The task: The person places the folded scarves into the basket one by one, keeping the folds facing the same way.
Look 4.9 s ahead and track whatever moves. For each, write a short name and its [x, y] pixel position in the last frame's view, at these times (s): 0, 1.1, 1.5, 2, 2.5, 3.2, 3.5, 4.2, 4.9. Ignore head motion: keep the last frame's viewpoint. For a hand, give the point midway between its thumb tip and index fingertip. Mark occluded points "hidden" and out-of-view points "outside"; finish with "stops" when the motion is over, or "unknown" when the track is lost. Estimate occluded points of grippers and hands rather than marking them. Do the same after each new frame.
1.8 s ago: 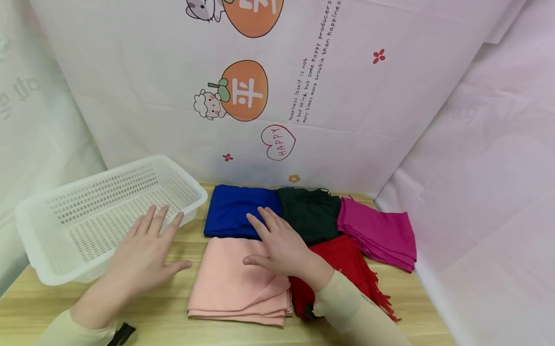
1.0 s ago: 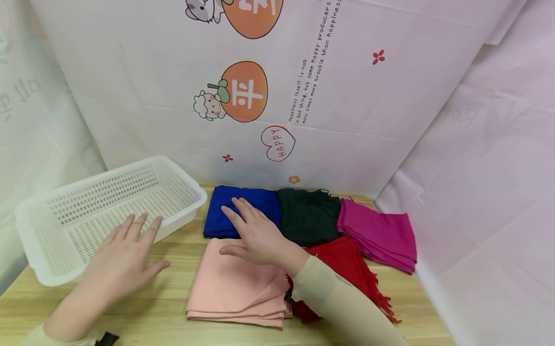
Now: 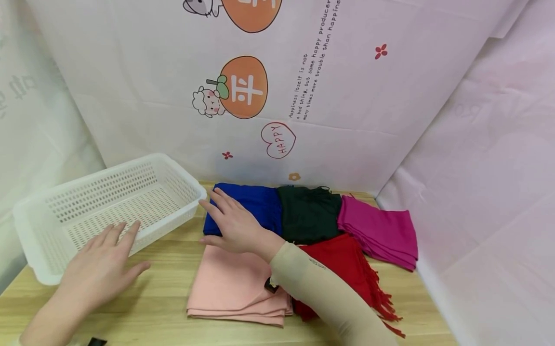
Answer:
white plastic basket: [111, 216] [111, 218] [111, 217] [116, 217] [124, 216] [131, 212] [131, 210] [133, 207] [134, 204]
left hand: [150, 243] [134, 249] [128, 252] [126, 255] [126, 253] [119, 248] [115, 246] [106, 246] [107, 241]
right hand: [206, 221] [191, 220] [186, 221] [186, 222] [190, 224] [187, 229] [186, 231] [182, 234] [177, 235]

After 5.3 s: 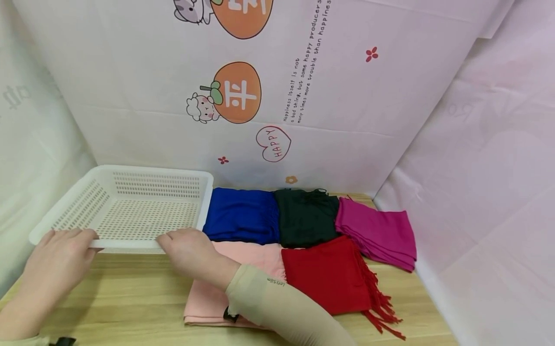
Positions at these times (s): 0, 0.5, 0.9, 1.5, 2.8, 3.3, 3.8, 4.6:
left hand: [101, 246] [100, 247] [99, 245] [97, 245] [106, 245] [128, 246] [148, 246] [190, 245]
right hand: [171, 242] [170, 243] [169, 243] [167, 242] [165, 250] [178, 258] [187, 262] [202, 265]

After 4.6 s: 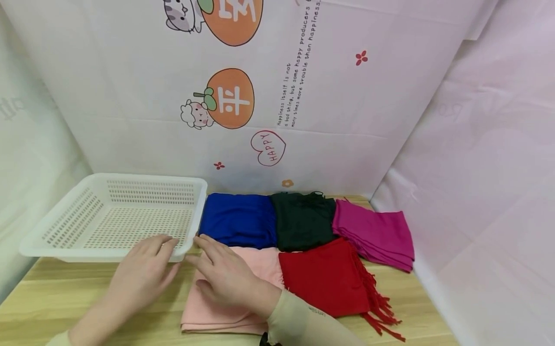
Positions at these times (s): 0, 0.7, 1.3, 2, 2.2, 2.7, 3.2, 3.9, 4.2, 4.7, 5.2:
folded light pink scarf: [225, 309] [225, 309] [225, 309] [225, 309] [225, 309] [225, 309] [225, 309] [225, 309] [210, 295] stops
left hand: [185, 249] [196, 256] [215, 268] [227, 276] [224, 277] [212, 281] [208, 284] [212, 271] [213, 269] [215, 269] [216, 282]
right hand: [197, 269] [213, 264] [234, 258] [245, 256] [247, 256] [249, 259] [251, 263] [252, 268] [253, 272] stops

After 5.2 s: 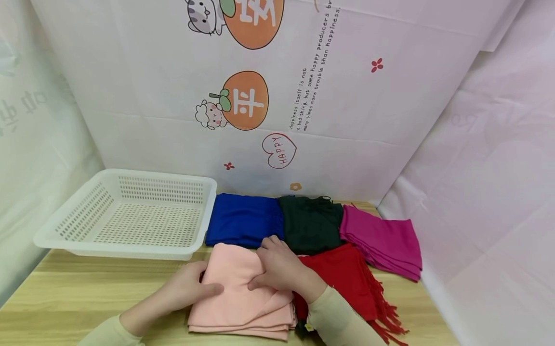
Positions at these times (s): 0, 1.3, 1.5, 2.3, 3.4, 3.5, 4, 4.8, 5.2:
folded light pink scarf: [243, 290] [242, 287] [241, 287] [240, 286] [238, 283] [239, 282] [236, 279] stops
left hand: [225, 282] [224, 279] [223, 277] [223, 277] [222, 272] stops
right hand: [259, 275] [265, 273] [267, 272] [272, 272] stops

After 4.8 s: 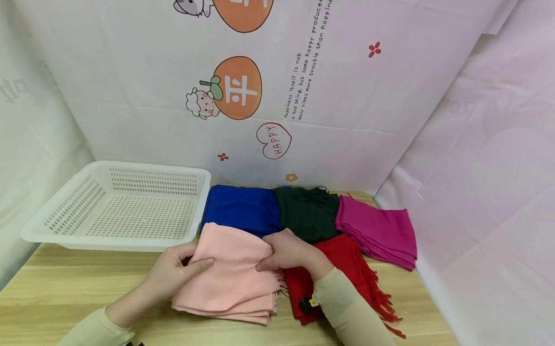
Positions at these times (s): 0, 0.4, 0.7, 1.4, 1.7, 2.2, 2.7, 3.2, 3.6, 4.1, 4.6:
folded light pink scarf: [230, 272] [229, 272] [229, 272] [229, 272] [229, 271] [228, 269] [225, 264] [221, 260] [216, 257] [209, 252] [202, 243]
left hand: [212, 264] [212, 264] [212, 263] [213, 262] [213, 262] [214, 258] [210, 254] [204, 250] [197, 248] [188, 244] [175, 234]
right hand: [266, 262] [266, 263] [265, 263] [263, 262] [263, 262] [264, 260] [263, 256] [260, 254] [256, 254] [252, 250] [245, 238]

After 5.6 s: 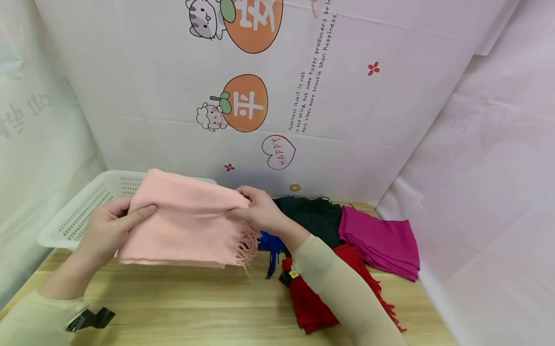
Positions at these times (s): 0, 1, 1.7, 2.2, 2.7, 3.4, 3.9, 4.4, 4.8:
folded light pink scarf: [186, 220] [161, 210] [149, 206] [146, 209] [145, 212] [145, 216] [147, 221] stops
left hand: [160, 209] [136, 196] [123, 195] [121, 199] [118, 206] [120, 205] unknown
right hand: [232, 208] [210, 189] [199, 190] [193, 197] [187, 199] [182, 203] [185, 203] [193, 202] [202, 207]

